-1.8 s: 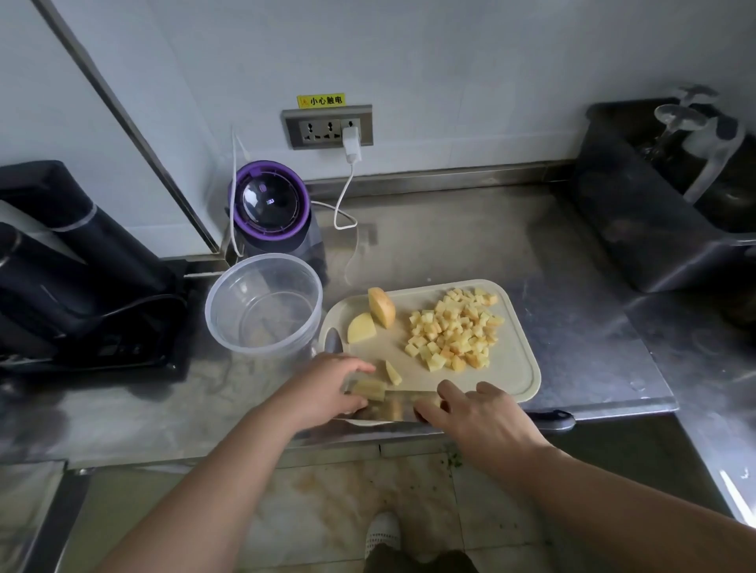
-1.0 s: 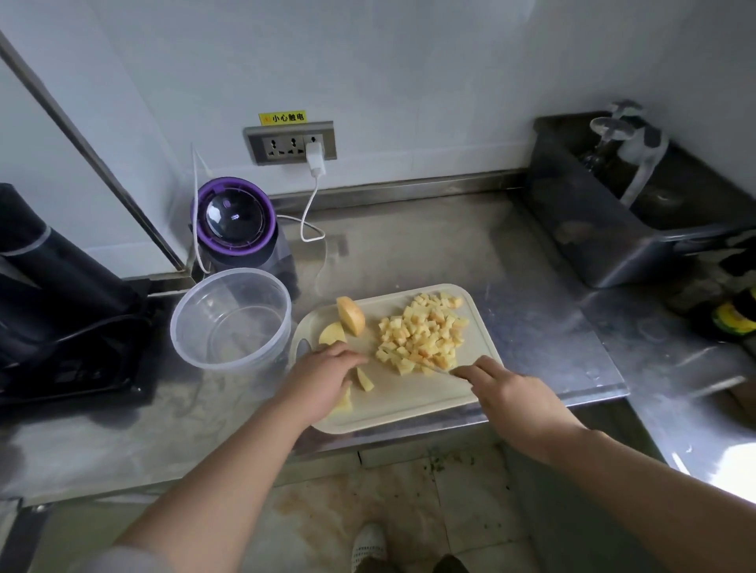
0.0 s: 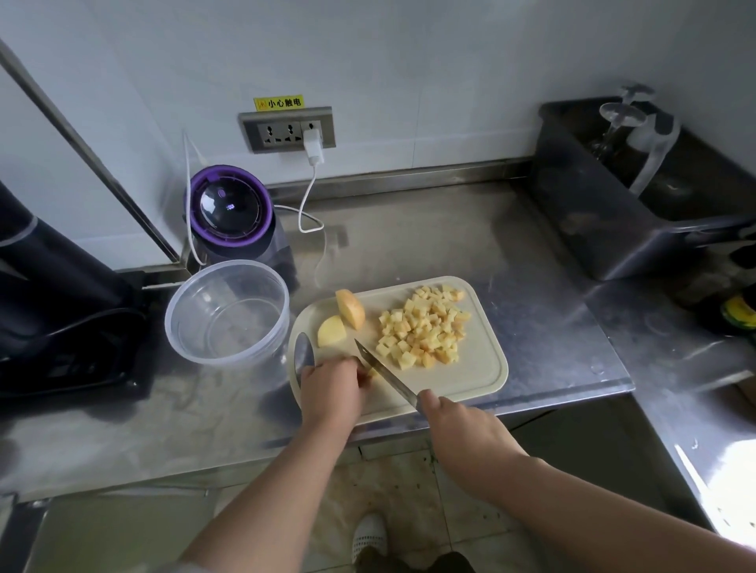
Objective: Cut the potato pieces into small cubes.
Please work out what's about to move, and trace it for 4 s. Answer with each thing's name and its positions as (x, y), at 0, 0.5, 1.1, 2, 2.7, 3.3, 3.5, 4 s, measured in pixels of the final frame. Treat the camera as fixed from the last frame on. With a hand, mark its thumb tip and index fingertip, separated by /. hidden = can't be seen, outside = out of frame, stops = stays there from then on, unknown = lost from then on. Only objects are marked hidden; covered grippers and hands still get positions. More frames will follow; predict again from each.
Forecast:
kitchen knife: (397, 383) (432, 358) (405, 382) (390, 380) (385, 382) (381, 384) (389, 383) (377, 389)
bunch of potato strips: (332, 396) (332, 396) (332, 396) (357, 374) (353, 376) (348, 375) (347, 375) (345, 382)
left hand: (362, 369)/(360, 373) (385, 355)/(379, 352) (337, 403)/(338, 374) (361, 379)/(350, 356) (364, 377)/(350, 357) (358, 375)/(350, 358) (360, 377)/(350, 361) (355, 383)/(346, 370)
right hand: (451, 427)/(424, 402) (468, 399)/(450, 369) (443, 412)/(427, 392) (430, 420)/(408, 393) (433, 424)/(406, 399) (421, 430)/(400, 398) (420, 421)/(405, 396) (421, 436)/(396, 405)

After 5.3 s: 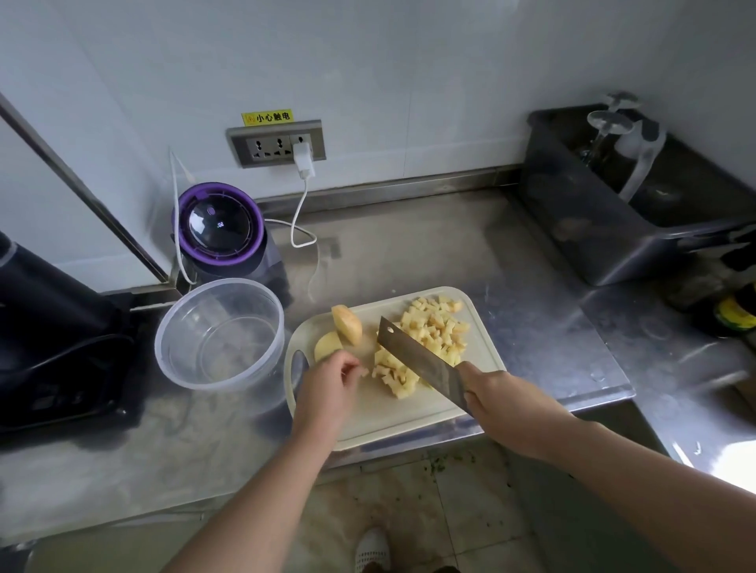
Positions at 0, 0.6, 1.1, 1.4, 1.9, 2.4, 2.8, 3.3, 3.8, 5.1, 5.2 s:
kitchen knife: (433, 370) (410, 385) (414, 362) (398, 378) (377, 385) (377, 384) (370, 389) (370, 390) (365, 386) (358, 378) (363, 378)
flat potato slice: (327, 345) (331, 350) (349, 396) (351, 398) (349, 385) (351, 391) stops
left hand: (360, 366)/(358, 362) (334, 357)/(328, 330) (355, 399)/(351, 362) (357, 403)/(344, 372) (354, 389)/(347, 379) (340, 390)/(342, 387) stops
right hand: (470, 388)/(458, 379) (451, 401)/(424, 379) (442, 363)/(426, 350) (436, 397)/(423, 388) (417, 419)/(396, 396) (417, 418)/(399, 392) (421, 420)/(394, 401) (417, 428)/(391, 402) (406, 423)/(385, 397) (407, 414)/(382, 393) (413, 413)/(387, 393)

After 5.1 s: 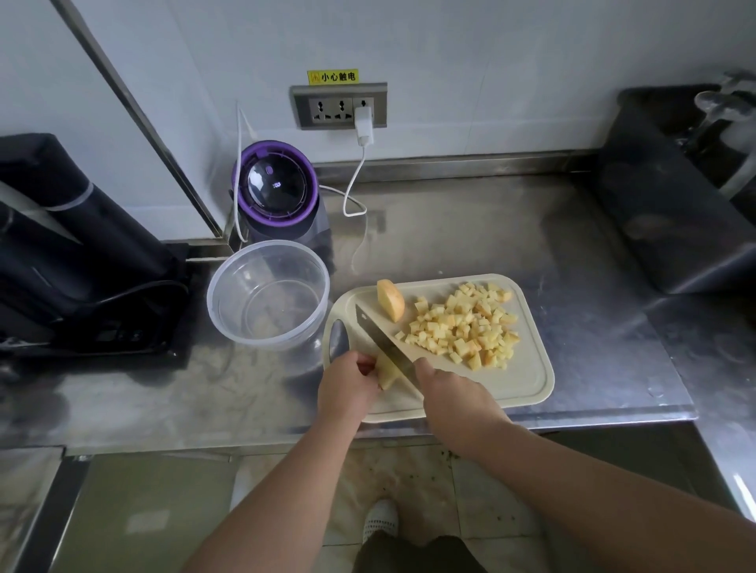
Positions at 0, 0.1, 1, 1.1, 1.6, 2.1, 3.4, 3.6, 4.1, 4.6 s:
kitchen knife: (397, 356) (402, 357) (399, 357) (401, 364) (389, 373) (395, 369) (416, 360) (434, 352) (474, 358) (472, 386)
flat potato slice: (386, 370) (386, 368) (386, 370) (385, 371) (388, 364) (383, 373) (386, 367) (388, 366) (415, 382) (425, 375)
left hand: (379, 366)/(377, 361) (379, 365)/(375, 362) (377, 366)/(376, 367) (376, 366)/(375, 367) (373, 370)/(376, 371) (373, 375)/(379, 381) (372, 374)/(376, 356) (373, 367)/(394, 355) (417, 384)/(413, 365) (423, 374)/(417, 357)
right hand: (444, 399)/(420, 374) (450, 399)/(424, 375) (443, 398)/(421, 376) (446, 402)/(423, 379) (435, 425)/(414, 389) (437, 409)/(414, 380) (447, 401)/(438, 371) (460, 391)/(454, 364) (501, 393)/(491, 363) (523, 437)/(497, 411)

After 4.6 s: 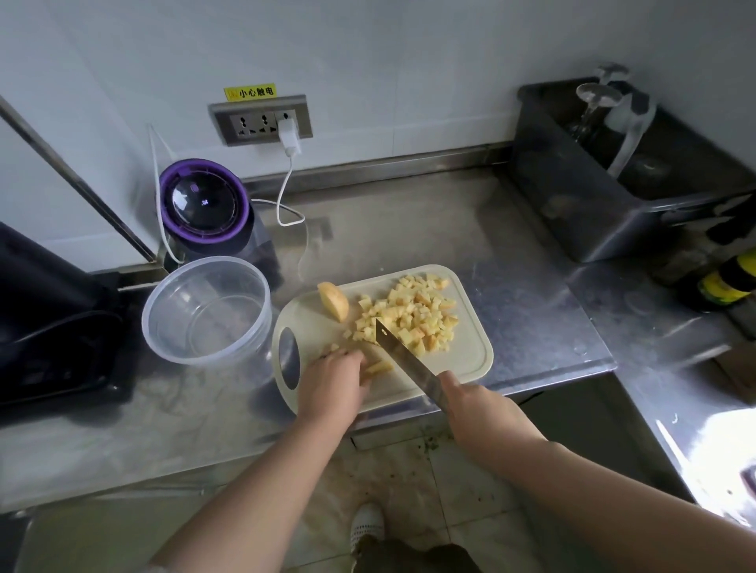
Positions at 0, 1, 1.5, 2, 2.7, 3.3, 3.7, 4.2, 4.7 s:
kitchen knife: (416, 370) (395, 378) (404, 361) (406, 389) (383, 367) (377, 361) (374, 359) (372, 363) (363, 362)
flat potato slice: (374, 367) (332, 351) (332, 351) (337, 359) (343, 374) (348, 361) stops
left hand: (372, 367)/(365, 352) (366, 375)/(366, 374) (370, 367)/(368, 366) (322, 362)/(344, 339) (350, 386)/(335, 359) (351, 359)/(340, 344) (353, 366)/(338, 351) (350, 358)/(340, 355) (345, 359)/(338, 358)
right hand: (466, 409)/(441, 389) (451, 420)/(420, 391) (456, 401)/(430, 383) (457, 403)/(434, 392) (421, 400)/(403, 379) (418, 393)/(399, 371) (418, 387)/(398, 368) (418, 393)/(393, 370) (401, 402)/(383, 372)

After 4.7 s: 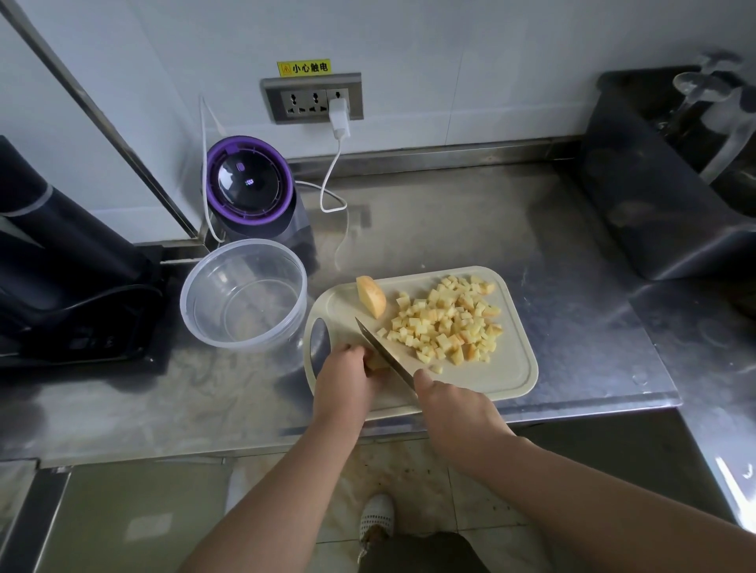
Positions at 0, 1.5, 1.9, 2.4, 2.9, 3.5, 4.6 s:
kitchen knife: (397, 365) (438, 363) (406, 373) (422, 345) (427, 330) (410, 351) (396, 353)
flat potato slice: (374, 363) (395, 358) hidden hidden hidden hidden hidden
large rounded potato wedge: (371, 297) (371, 297) (373, 300) (344, 302) (364, 377) (371, 363) (379, 363)
pile of diced potato: (446, 320) (446, 320) (446, 320) (448, 307) (443, 300) (447, 313) (447, 313)
left hand: (378, 358)/(370, 356) (355, 318)/(358, 310) (379, 295)/(376, 293) (344, 323)/(344, 289) (370, 396)/(375, 359) (379, 370)/(368, 335) (377, 355)/(370, 344)
right hand: (434, 413)/(417, 379) (471, 386)/(457, 361) (463, 388)/(426, 359) (455, 349)/(438, 331) (460, 335)/(449, 321) (438, 369)/(428, 354) (444, 398)/(422, 366)

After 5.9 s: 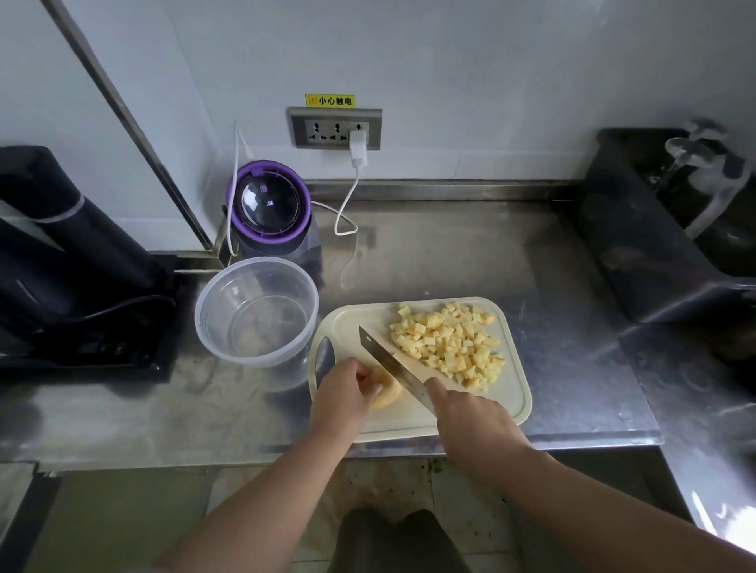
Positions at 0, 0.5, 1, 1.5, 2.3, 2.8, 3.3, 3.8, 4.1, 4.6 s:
kitchen knife: (408, 379) (402, 380) (400, 376) (400, 382) (400, 381) (395, 381) (397, 383) (389, 381) (393, 376) (392, 383)
right hand: (444, 422)/(424, 383) (435, 422)/(417, 382) (438, 422)/(420, 383) (430, 425)/(415, 388) (434, 425)/(416, 386) (427, 420)/(409, 384) (431, 423)/(413, 384) (424, 427)/(405, 383) (425, 415)/(408, 381) (428, 423)/(408, 385)

